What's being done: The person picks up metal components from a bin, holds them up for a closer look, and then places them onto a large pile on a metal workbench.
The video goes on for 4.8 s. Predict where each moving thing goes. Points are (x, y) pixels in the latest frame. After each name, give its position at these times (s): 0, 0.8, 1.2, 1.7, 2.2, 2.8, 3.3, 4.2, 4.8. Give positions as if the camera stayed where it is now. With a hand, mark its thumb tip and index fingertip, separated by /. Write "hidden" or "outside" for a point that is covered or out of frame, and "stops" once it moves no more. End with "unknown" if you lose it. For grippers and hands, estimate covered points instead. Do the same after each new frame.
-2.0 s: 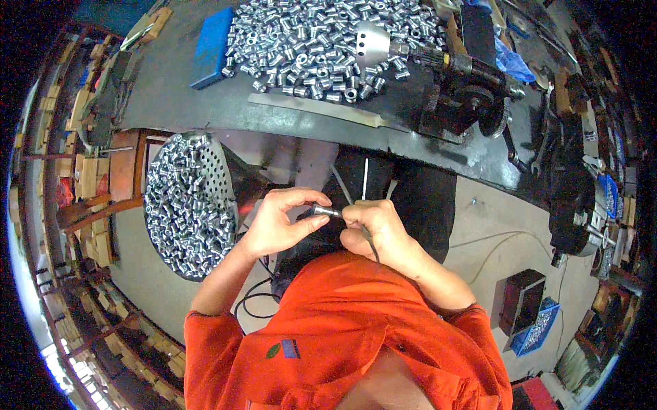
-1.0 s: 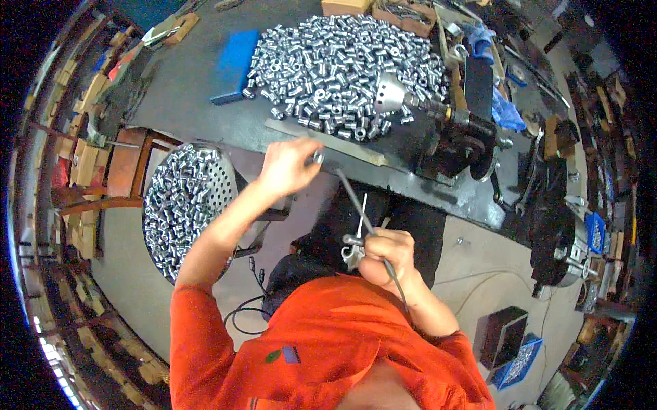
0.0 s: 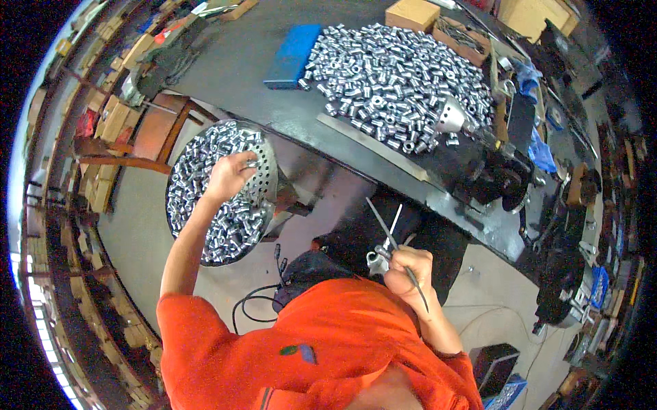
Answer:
long thin metal file: (400, 253) (386, 244) (396, 245) (398, 263) (414, 240) (405, 245) (399, 247) (395, 240) (411, 254)
short metal plug gauge: (383, 252) (369, 240) (376, 237) (376, 265) (395, 239) (390, 244) (380, 244) (378, 233) (393, 249)
small silver metal sleeve: (251, 164) (356, 230) (362, 224) (342, 200) (377, 154) hidden hidden hidden hidden
small silver metal sleeve: hidden hidden hidden hidden hidden (233, 169) (288, 177) (369, 223) (342, 192)
left hand: (252, 174)/(254, 160) (356, 237)/(360, 231) (362, 229)/(369, 220) (341, 204)/(347, 192) (372, 155)/(379, 144) (235, 173)/(229, 167) (288, 186)/(289, 173) (372, 235)/(379, 225) (345, 201)/(351, 190)
right hand: (388, 269)/(403, 272) (372, 261)/(382, 258) (382, 261)/(399, 262) (385, 285)/(406, 282) (394, 258)/(413, 261) (394, 254)/(408, 263) (385, 263)/(402, 265) (379, 255)/(390, 253) (396, 272)/(415, 272)

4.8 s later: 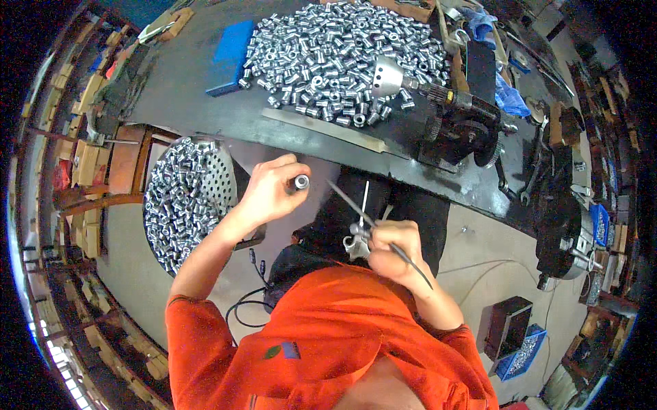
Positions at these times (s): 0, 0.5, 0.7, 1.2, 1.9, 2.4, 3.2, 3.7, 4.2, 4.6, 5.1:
long thin metal file: (382, 233) (355, 225) (388, 217) (370, 224) (376, 229) (364, 231) (356, 227) (359, 230) (371, 252) (363, 243) (394, 224)
short metal plug gauge: (361, 232) (332, 222) (371, 220) (356, 226) (358, 228) (344, 232) (336, 223) (335, 227) (351, 262) (333, 240) (378, 228)
small silver metal sleeve: (300, 182) (326, 184) (316, 76) hidden hidden hidden hidden hidden hidden hidden hidden
small silver metal sleeve: hidden hidden hidden hidden hidden (277, 198) (323, 219) (322, 218) (302, 196) (310, 203) (315, 60)
left hand: (305, 191)/(308, 179) (323, 188)/(329, 172) (320, 93)/(317, 73) (198, 182)/(193, 176) (199, 188)/(197, 182) (263, 191)/(278, 188) (322, 225)/(327, 212) (328, 225)/(330, 220) (300, 201)/(304, 189) (308, 209)/(314, 193) (318, 78)/(311, 60)
right hand: (369, 255)/(390, 251) (347, 244)/(363, 239) (371, 235)/(390, 243) (360, 242)/(382, 245) (360, 247)/(385, 246) (355, 253)/(373, 250) (345, 245)/(354, 240) (340, 241)/(353, 244) (363, 276)/(386, 268) (347, 257)/(367, 253) (388, 238)/(403, 246)

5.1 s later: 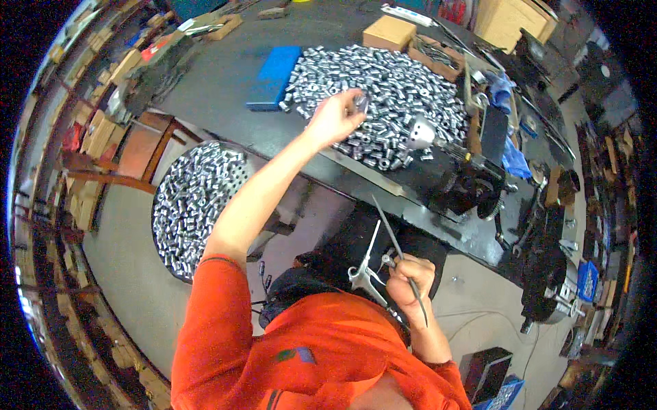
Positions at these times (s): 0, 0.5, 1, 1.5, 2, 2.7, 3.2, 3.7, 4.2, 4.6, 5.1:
long thin metal file: (403, 260) (389, 262) (389, 267) (385, 266) (372, 264) (370, 263) (377, 283) (395, 263) (394, 263) (390, 263) (388, 264)
short metal plug gauge: (389, 261) (375, 262) (375, 267) (368, 264) (351, 258) (354, 256) (357, 287) (377, 264) (379, 264) (375, 263) (373, 264)
small silver metal sleeve: hidden hidden (234, 167) (256, 173) (334, 249) (341, 246) (322, 222) (357, 181) hidden hidden hidden
left hand: (359, 119)/(356, 102) (225, 183)/(223, 173) (240, 173)/(227, 175) (257, 179)/(261, 181) (332, 235)/(341, 251) (342, 255)/(348, 243) (321, 227)/(328, 216) (354, 183)/(358, 171) (243, 148)/(248, 135) (245, 161)/(239, 153) (248, 172)/(249, 163)
right hand: (395, 271)/(409, 280) (380, 275)/(394, 281) (375, 280)/(390, 284) (371, 280)/(388, 283) (358, 282)/(371, 279) (358, 277)/(372, 276) (366, 302)/(386, 298) (380, 276)/(395, 281) (383, 276)/(397, 282) (382, 276)/(396, 281) (374, 278)/(391, 283)

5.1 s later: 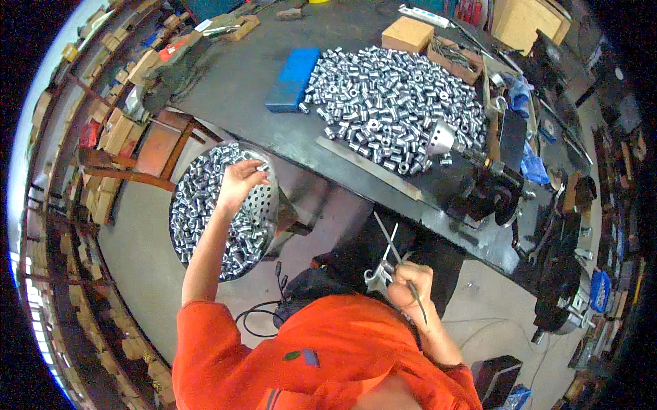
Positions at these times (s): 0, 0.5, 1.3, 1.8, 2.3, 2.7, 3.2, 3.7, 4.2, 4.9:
long thin metal file: (403, 268) (391, 265) (388, 266) (394, 289) (390, 269) (405, 268) (394, 269) (391, 269) (389, 266) (400, 279)
short metal plug gauge: (388, 268) (370, 262) (369, 260) (373, 293) (369, 262) (390, 273) (379, 270) (372, 269) (369, 261) (380, 280)
small silver metal sleeve: (263, 167) (347, 245) (357, 250) (340, 226) (365, 215) hidden hidden hidden hidden hidden
small silver metal sleeve: hidden hidden hidden hidden hidden hidden (243, 193) (299, 219) (351, 247) (341, 225)
left hand: (263, 174)/(264, 165) (341, 231)/(354, 249) (355, 255)/(361, 245) (338, 232)/(345, 219) (364, 220)/(371, 206) (355, 121)/(352, 102) (241, 199)/(240, 190) (294, 213)/(301, 213) (350, 235)/(355, 250) (343, 232)/(347, 219)
right hand: (389, 281)/(406, 286) (377, 282)/(392, 281) (378, 279)/(390, 279) (379, 312)/(402, 305) (376, 280)/(391, 281) (389, 278)/(404, 289) (384, 280)/(399, 287) (374, 288)/(394, 288) (376, 284)/(389, 282) (385, 301)/(406, 296)

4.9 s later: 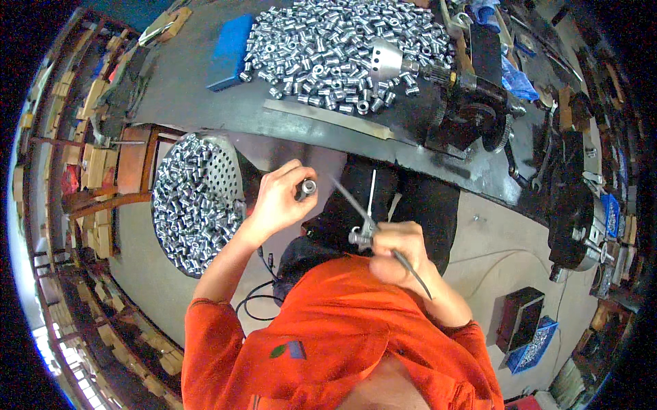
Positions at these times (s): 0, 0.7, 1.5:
long thin metal file: (383, 235) (361, 229) (388, 220)
short metal plug gauge: (360, 240) (332, 224) (373, 225)
small silver metal sleeve: (308, 187) (334, 199) hidden
left hand: (313, 193)/(313, 179) (328, 208)/(334, 189) (214, 146)/(210, 144)
right hand: (371, 262)/(394, 252) (348, 241)/(366, 239) (381, 239)/(398, 239)

